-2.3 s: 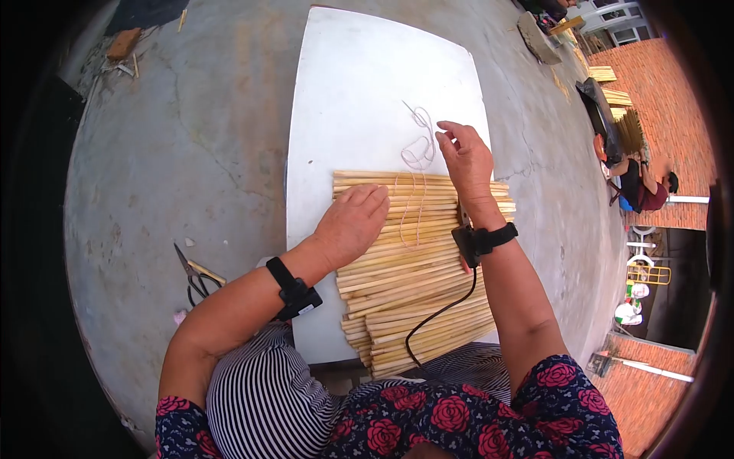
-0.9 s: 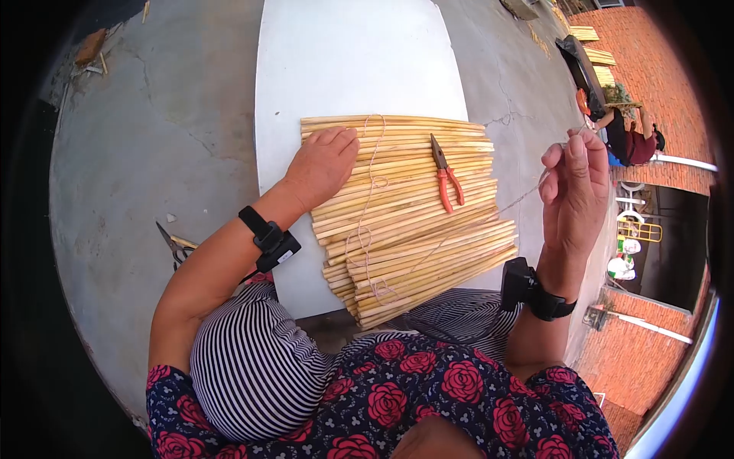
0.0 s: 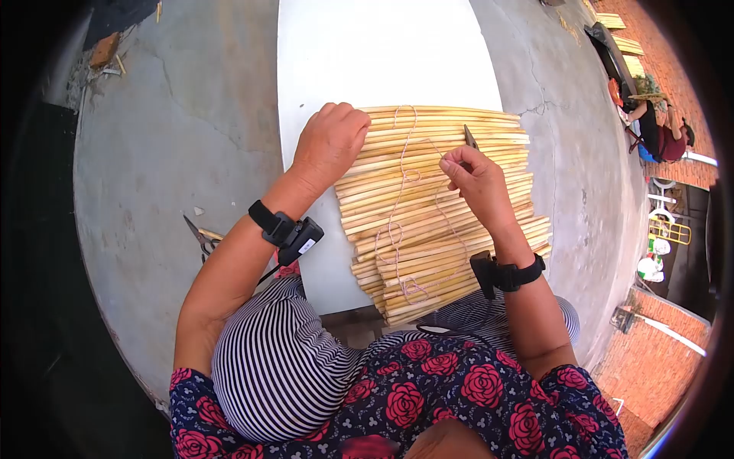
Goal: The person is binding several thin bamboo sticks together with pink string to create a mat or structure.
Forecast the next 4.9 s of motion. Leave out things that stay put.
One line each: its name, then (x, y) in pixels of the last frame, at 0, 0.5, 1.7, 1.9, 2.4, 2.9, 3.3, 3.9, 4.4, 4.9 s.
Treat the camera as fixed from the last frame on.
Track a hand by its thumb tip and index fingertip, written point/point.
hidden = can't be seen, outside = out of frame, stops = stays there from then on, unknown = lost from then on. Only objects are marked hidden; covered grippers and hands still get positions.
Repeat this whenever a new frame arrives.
right hand: (443, 162)/(445, 164) (415, 118)/(421, 124) (405, 142)/(403, 142) (402, 145)/(401, 141) (404, 153)/(400, 141) stops

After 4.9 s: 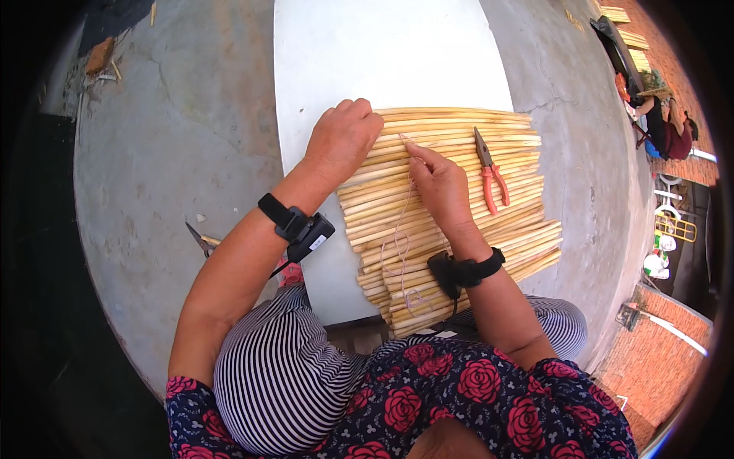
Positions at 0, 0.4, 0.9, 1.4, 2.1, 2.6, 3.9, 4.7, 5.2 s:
left hand: (372, 133)/(370, 129) (374, 132)/(373, 129) (374, 131)/(371, 129) (373, 131)/(370, 129) (374, 130)/(372, 129) (375, 128)/(371, 131) (387, 136)/(377, 124) (387, 139)/(378, 129) (384, 142)/(377, 134)
right hand: (413, 161)/(408, 150) (412, 160)/(408, 150) (413, 160)/(407, 149) (408, 156)/(403, 146) (406, 154)/(403, 143) (403, 151)/(403, 148) (406, 147)/(403, 148) (405, 142)/(401, 151) (401, 136)/(398, 145)

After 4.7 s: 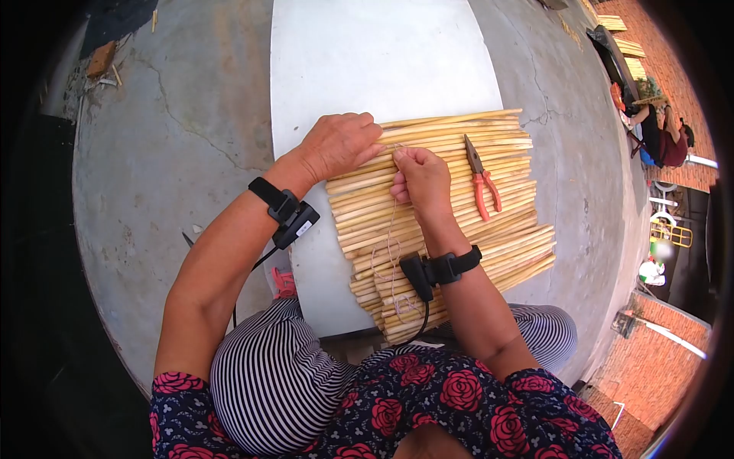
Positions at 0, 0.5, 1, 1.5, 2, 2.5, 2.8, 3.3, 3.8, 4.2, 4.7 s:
pink string threaded on a needle: (391, 248) (391, 248) (391, 246) (388, 246) (400, 215) stops
red-handled needle-nose pliers: (479, 176) (479, 176) (479, 176) (479, 176) (467, 163) (457, 179) (442, 184) (606, 190) (428, 143) (410, 130) (410, 130)
mat of thin bamboo sticks: (431, 219) (431, 218) (429, 215) (427, 213) (424, 210) (422, 216) (421, 219) (425, 219) (421, 213) stops
left hand: (379, 147)/(371, 138) (377, 151)/(370, 142) (374, 149)/(369, 141) (373, 154)/(362, 149) (364, 151)/(359, 141) (363, 151)/(357, 139) (365, 148)/(359, 134) (361, 148)/(357, 135) (360, 148)/(356, 133) (360, 149)/(357, 132) (361, 148)/(353, 141)
right hand: (397, 151)/(393, 159) (394, 145)/(390, 154) (395, 145)/(390, 148) (396, 147)/(397, 145) (471, 165)/(481, 155) (450, 180)/(453, 186) (455, 183)/(448, 186) (618, 236)/(611, 222) (439, 158)/(442, 147) (429, 145)/(428, 134) (423, 145)/(440, 138)

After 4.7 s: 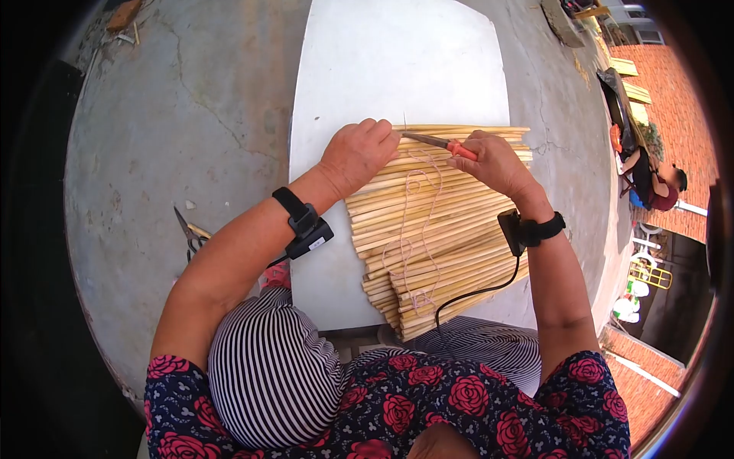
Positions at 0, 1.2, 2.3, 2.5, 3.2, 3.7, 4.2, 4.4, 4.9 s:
pink string threaded on a needle: (417, 224) (419, 190) (417, 190) (418, 188) (419, 159) (415, 158) (415, 151) (413, 151) (414, 109)
red-handled needle-nose pliers: (454, 147) (454, 100) hidden hidden (462, 176) stops
right hand: (451, 161)/(465, 158) (450, 117)/(453, 110) (409, 132)/(424, 136) (410, 133)/(416, 135) outside/(428, 5) (416, 113)/(433, 121) (408, 115)/(410, 119) (406, 111)/(409, 116) (439, 46)/(441, 39)

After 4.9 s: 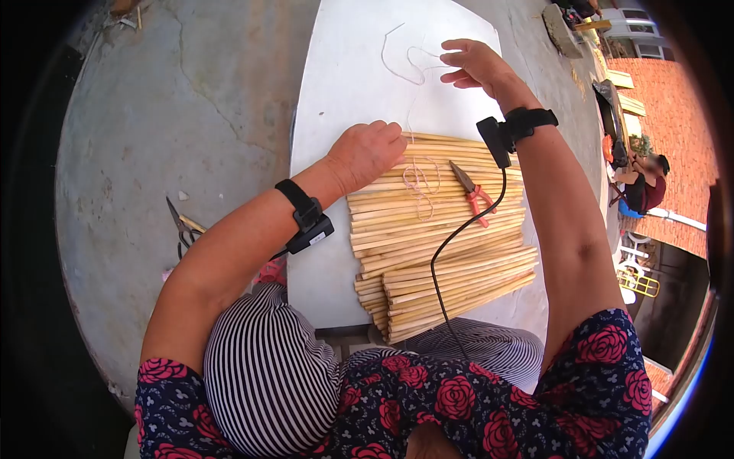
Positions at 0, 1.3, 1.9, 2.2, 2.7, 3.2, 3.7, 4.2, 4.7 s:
pink string threaded on a needle: (414, 115) (422, 104) (418, 110) (418, 111) (417, 109) (420, 100) (440, 88) (442, 93) (439, 95)
right hand: (442, 55)/(445, 48) (459, 75)/(463, 77) (407, 139)/(425, 144) (416, 125)/(428, 141) (411, 133)/(416, 140) (440, 62)/(442, 64) (458, 48)/(456, 50) (407, 131)/(427, 144) (414, 131)/(415, 137)

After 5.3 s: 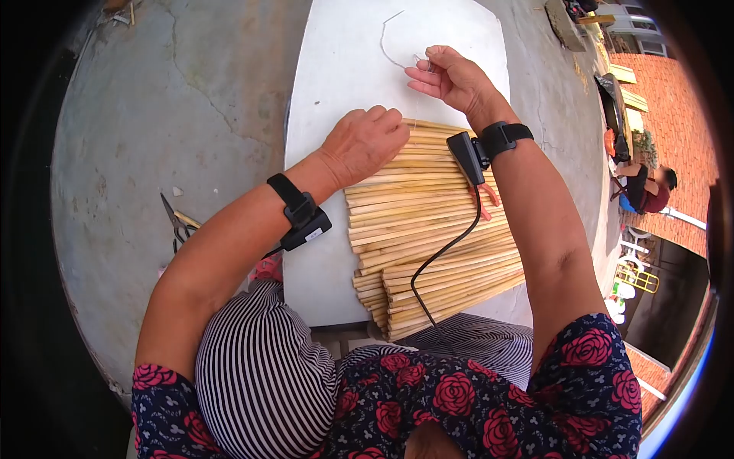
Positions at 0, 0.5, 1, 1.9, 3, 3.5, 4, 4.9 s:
pink string threaded on a needle: (422, 67) (418, 64) (415, 63) (419, 63) (421, 63) (438, 69) (450, 80) (392, 60)
left hand: (396, 142)/(397, 135) (389, 141)/(399, 132) (391, 144)/(399, 139) (413, 219)/(421, 159) (411, 201)/(403, 165) (409, 198)/(410, 155) (405, 171)/(414, 142) (377, 135)/(383, 114)
right hand: (428, 52)/(426, 55) (424, 54)/(424, 54) (426, 48)/(426, 50) (431, 55)/(430, 57) (431, 53)/(429, 56) (459, 68)/(456, 69) (476, 95)/(475, 97) (403, 25)/(401, 31)

